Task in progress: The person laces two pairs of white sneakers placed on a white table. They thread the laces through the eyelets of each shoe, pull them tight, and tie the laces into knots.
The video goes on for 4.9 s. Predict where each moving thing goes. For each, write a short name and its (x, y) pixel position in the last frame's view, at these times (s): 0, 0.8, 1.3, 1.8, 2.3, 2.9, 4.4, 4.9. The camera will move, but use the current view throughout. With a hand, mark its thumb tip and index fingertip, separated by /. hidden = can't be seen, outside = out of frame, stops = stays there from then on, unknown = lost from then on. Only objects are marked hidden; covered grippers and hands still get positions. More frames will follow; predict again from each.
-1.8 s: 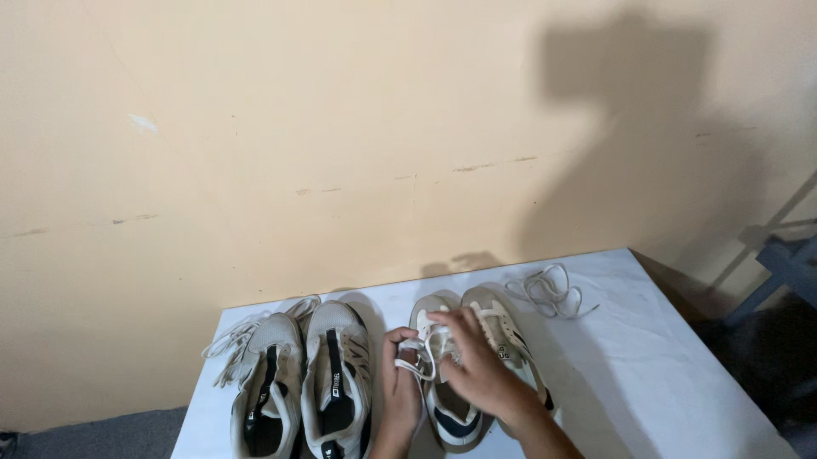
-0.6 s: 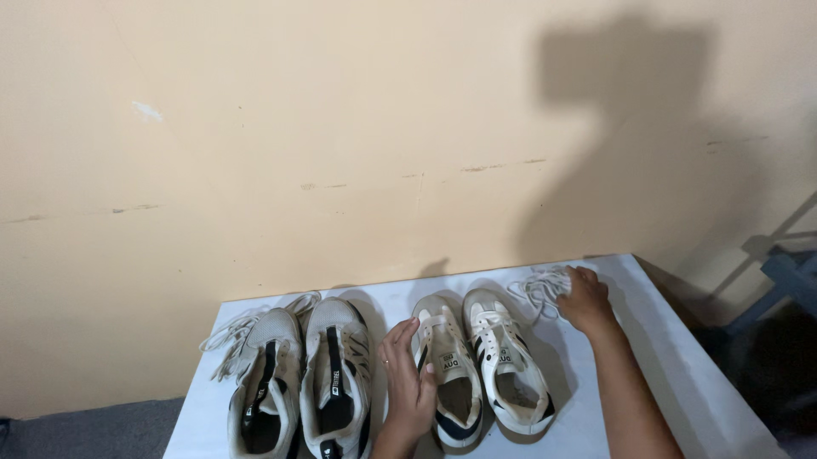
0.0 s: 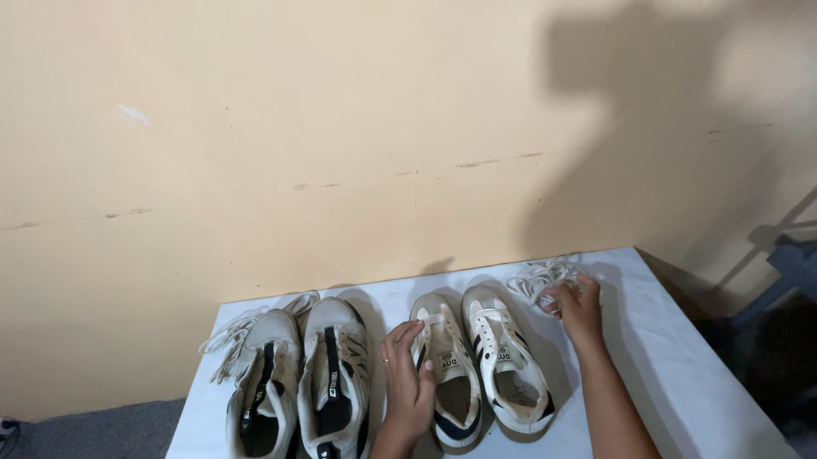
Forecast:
grey-white running sneaker with black tongue strip: (266, 386) (266, 386) (266, 386) (266, 386) (263, 389) (276, 388) (316, 394) (316, 394)
grey-white running sneaker with black tongue strip: (334, 379) (334, 379) (334, 379) (334, 379) (333, 385) (345, 384) (377, 388) (377, 388)
white sneaker with black side stripes: (447, 370) (439, 354) (440, 351) (439, 348) (442, 358) (448, 359) (457, 372) (457, 372)
white sneaker with black side stripes: (507, 358) (496, 346) (490, 346) (486, 339) (492, 345) (501, 344) (494, 363) (495, 370)
left hand: (427, 363)/(418, 324) (469, 422)/(477, 404) (474, 419)/(466, 392) (445, 430)/(433, 394) (349, 448)/(323, 408) outside/(322, 425) (262, 391)/(246, 371) (264, 356)/(244, 336)
right hand: (561, 283)/(567, 280) (507, 432)/(496, 395) (492, 409)/(494, 387) (467, 440)/(461, 390) (463, 447)/(463, 399) (464, 428)/(479, 409) (493, 441)/(499, 412) (513, 429)/(515, 417)

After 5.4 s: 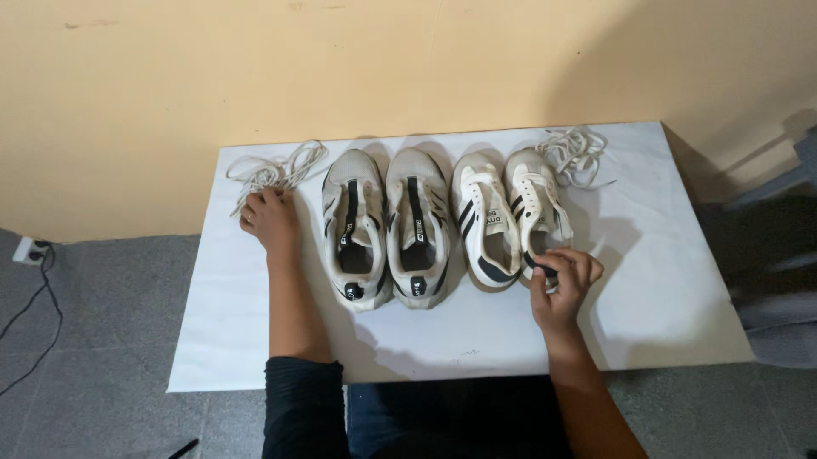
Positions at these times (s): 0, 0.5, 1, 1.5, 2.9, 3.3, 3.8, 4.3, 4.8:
long off-white shoelace: (294, 167) (297, 186) (302, 242) (312, 280) (432, 308) (481, 298) (480, 265) (485, 242) (491, 236)
long off-white shoelace: (258, 180) (274, 194) (294, 258) (289, 277) stops
left hand: (287, 195)/(278, 195) (290, 222)/(283, 226) (301, 277)/(293, 284) (381, 329)/(382, 325) (141, 292)/(163, 299) (455, 330)/(454, 314) (340, 282)/(341, 289) (292, 265)/(294, 275) (220, 256)/(232, 265)
right hand: (536, 267)/(536, 260) (540, 268)/(539, 260) (537, 273)/(535, 266) (467, 332)/(461, 305) (767, 300)/(751, 285) (455, 335)/(449, 287) (602, 263)/(581, 263) (667, 229)/(648, 226) (714, 220)/(715, 215)

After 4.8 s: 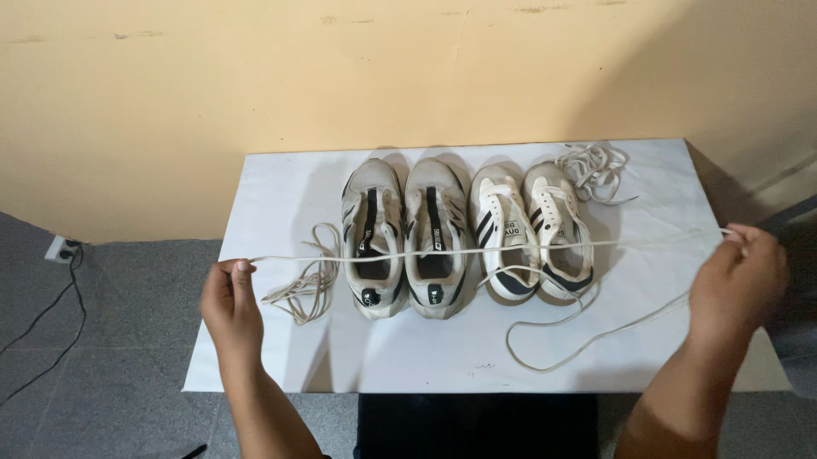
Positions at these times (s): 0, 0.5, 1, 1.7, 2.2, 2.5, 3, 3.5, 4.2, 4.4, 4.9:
long off-white shoelace: (511, 249) (500, 294) (512, 308) (524, 322) (527, 321) (527, 321) (528, 324) (502, 272) (496, 274) (492, 275) (483, 277)
left hand: (242, 261)/(252, 270) (451, 312)/(446, 307) (482, 289)/(472, 288) (433, 199)/(432, 200) (438, 198)/(437, 194) (436, 192)/(430, 191) (414, 165)/(414, 171) (412, 154)/(411, 154) (413, 202)/(409, 197) (410, 200)/(407, 199) (406, 199)/(405, 195)
right hand: (741, 239)/(742, 234) (501, 310)/(493, 296) (487, 297)/(483, 277) (456, 191)/(458, 190) (455, 191)/(453, 184) (452, 193)/(453, 188) (454, 193)/(454, 185) (442, 172)/(437, 153) (442, 175)/(446, 171) (429, 193)/(432, 190) (422, 200)/(426, 199)

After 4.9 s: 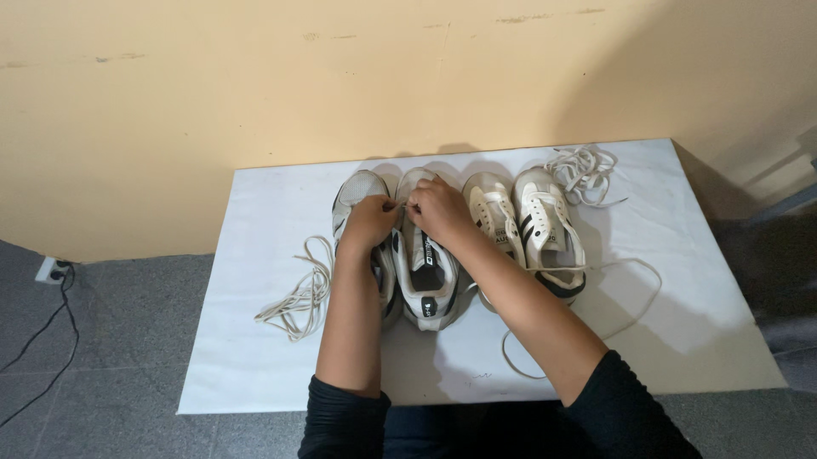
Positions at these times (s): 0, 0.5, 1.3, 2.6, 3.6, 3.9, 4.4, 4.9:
long off-white shoelace: (475, 286) (475, 284) (397, 202) (414, 208) (411, 207) (413, 209) (410, 206) (406, 204)
left hand: (396, 210)/(395, 206) (394, 199)/(388, 202) (314, 169)/(323, 169) (387, 194)/(384, 195) (382, 184)/(387, 164) (399, 209)/(395, 207) (389, 191)/(382, 192) (348, 179)/(345, 181)
right hand: (411, 210)/(415, 209) (411, 211)/(412, 204) (423, 220)/(422, 202) (427, 216)/(426, 206) stops

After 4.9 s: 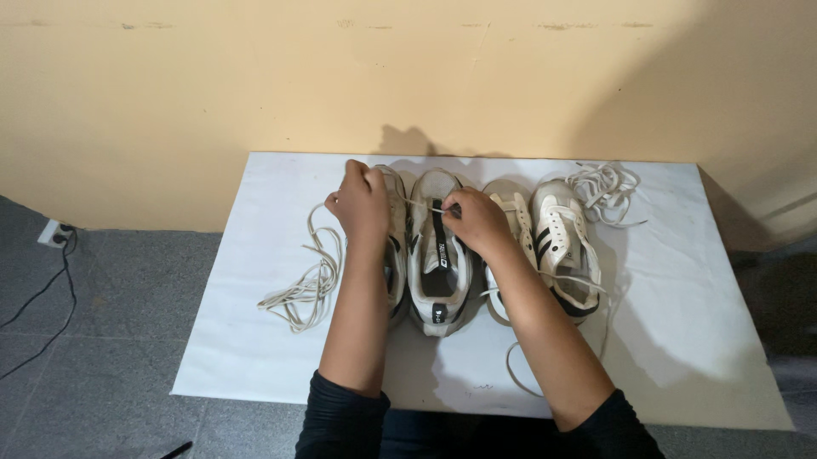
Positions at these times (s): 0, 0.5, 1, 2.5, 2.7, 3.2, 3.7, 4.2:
long off-white shoelace: (425, 205) (432, 212) (436, 210) (453, 218) (452, 219) (450, 216) (442, 210) (444, 210)
left hand: (369, 175)/(366, 176) (418, 211)/(416, 207) (422, 202)/(415, 203) (330, 449)/(302, 458) (325, 441)/(306, 448) (414, 238)/(402, 237) (416, 216)/(414, 210) (422, 211)/(415, 206)
right hand: (446, 217)/(447, 210) (447, 217)/(447, 210) (447, 218)/(449, 211) outside/(672, 458) outside/(699, 454) (499, 246)/(500, 232) (462, 217)/(468, 213) (462, 213)/(467, 212)

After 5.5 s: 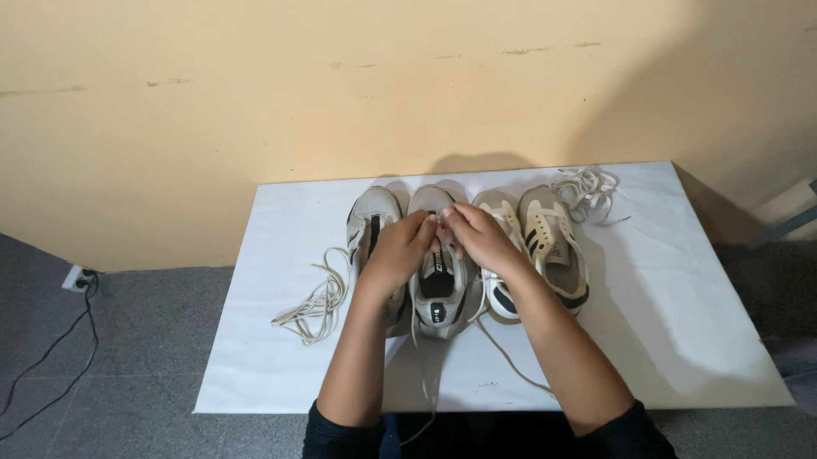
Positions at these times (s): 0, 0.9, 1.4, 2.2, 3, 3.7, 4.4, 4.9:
long off-white shoelace: (437, 227) (457, 261) (437, 235) (402, 222) (411, 245) (442, 224) stops
left hand: (433, 217)/(436, 234) (447, 261)/(457, 240) (409, 213)/(412, 177) (318, 184)/(336, 179) (263, 245)/(215, 222) (413, 219)/(410, 212) (412, 215)/(406, 214) (416, 217)/(409, 209)
right hand: (446, 212)/(445, 230) (459, 255)/(452, 276) (470, 249)/(464, 281) (519, 246)/(516, 281) (611, 220)/(650, 196) (467, 192)/(466, 209) (454, 221)/(454, 216) (452, 222)/(451, 216)

